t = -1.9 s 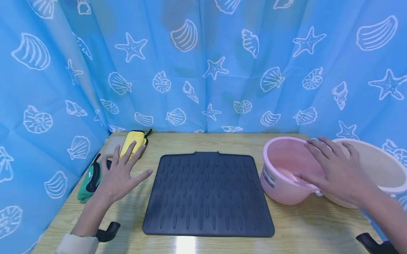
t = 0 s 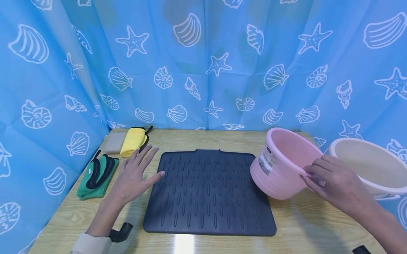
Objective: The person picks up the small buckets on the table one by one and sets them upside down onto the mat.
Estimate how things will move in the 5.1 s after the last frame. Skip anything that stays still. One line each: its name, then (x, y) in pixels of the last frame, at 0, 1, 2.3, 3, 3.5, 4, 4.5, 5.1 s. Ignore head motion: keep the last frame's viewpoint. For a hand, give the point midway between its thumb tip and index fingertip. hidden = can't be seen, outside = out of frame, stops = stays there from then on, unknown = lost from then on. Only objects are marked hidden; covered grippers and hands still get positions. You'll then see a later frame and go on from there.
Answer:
small pink bucket: (285, 165) (266, 157) (244, 152) (227, 149) (218, 147) (212, 148) (208, 148) (186, 149)
left hand: (166, 159) (177, 158) unknown
right hand: (301, 173) (286, 165) (264, 159) (249, 154) (242, 153) (236, 152) (234, 154) (241, 162)

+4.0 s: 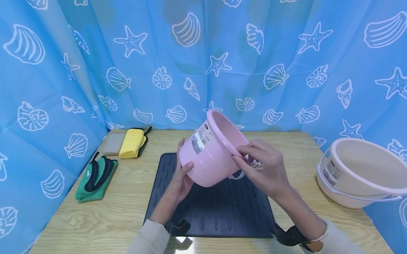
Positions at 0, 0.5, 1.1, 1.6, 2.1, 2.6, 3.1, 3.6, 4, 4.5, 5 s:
small pink bucket: (212, 150) (208, 149) (185, 150) (163, 158) (138, 158) (122, 160) (116, 160) (116, 159) (118, 158) (125, 157) (141, 158)
left hand: (192, 149) (189, 148) (165, 147) (142, 155) (119, 153) (105, 156) (100, 156) (102, 153) (103, 150) (112, 147) (130, 145)
right hand: (237, 153) (234, 156) (242, 164) (252, 177) (256, 188) (256, 194) (255, 197) (254, 204) (256, 207) stops

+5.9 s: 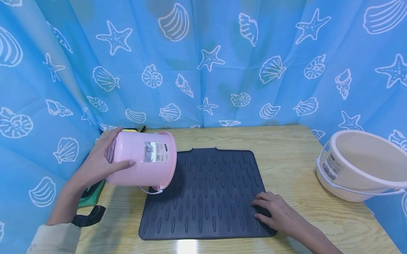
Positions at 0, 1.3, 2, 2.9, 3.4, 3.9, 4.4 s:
small pink bucket: (142, 159) (157, 159) (162, 160) (167, 161) (170, 160) (172, 160) (173, 159)
left hand: (135, 143) (155, 138) (164, 138) (174, 137) (179, 138) (183, 138) (188, 140)

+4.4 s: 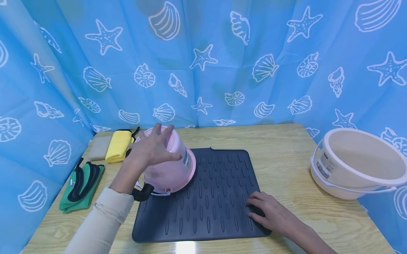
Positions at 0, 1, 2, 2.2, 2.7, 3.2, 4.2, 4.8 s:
left hand: (181, 140) (188, 141) (195, 145) (205, 154) (220, 176) (230, 193) (230, 209) (230, 212)

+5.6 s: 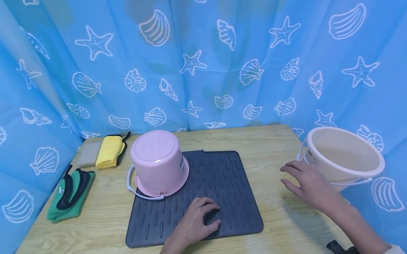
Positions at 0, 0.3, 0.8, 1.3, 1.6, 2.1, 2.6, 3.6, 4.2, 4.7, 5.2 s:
small cream bucket: (340, 159) (340, 159) (340, 159) (339, 160) (339, 160) (333, 155) (311, 150) (281, 147) (264, 148) (255, 148) (247, 148)
right hand: (280, 173) (296, 167) (325, 164) (342, 170) (350, 173) (343, 168) (324, 163) (295, 158) (281, 157) (272, 156) (268, 155)

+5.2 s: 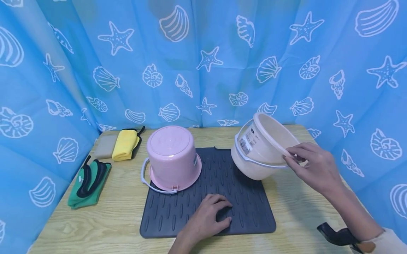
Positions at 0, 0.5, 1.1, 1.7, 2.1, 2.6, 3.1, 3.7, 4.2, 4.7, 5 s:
small cream bucket: (264, 147) (259, 146) (253, 143) (251, 140) (249, 139) (249, 138) (246, 134) (245, 126) (242, 127) (243, 131) (241, 134)
left hand: (234, 208) (234, 208) (228, 183) (221, 148) (225, 141) (229, 137) (224, 131) (222, 122) (221, 118) (224, 119) (225, 120)
right hand: (286, 155) (283, 153) (278, 147) (278, 145) (278, 144) (278, 145) (275, 146) (279, 164) (263, 194) (255, 207) (254, 211)

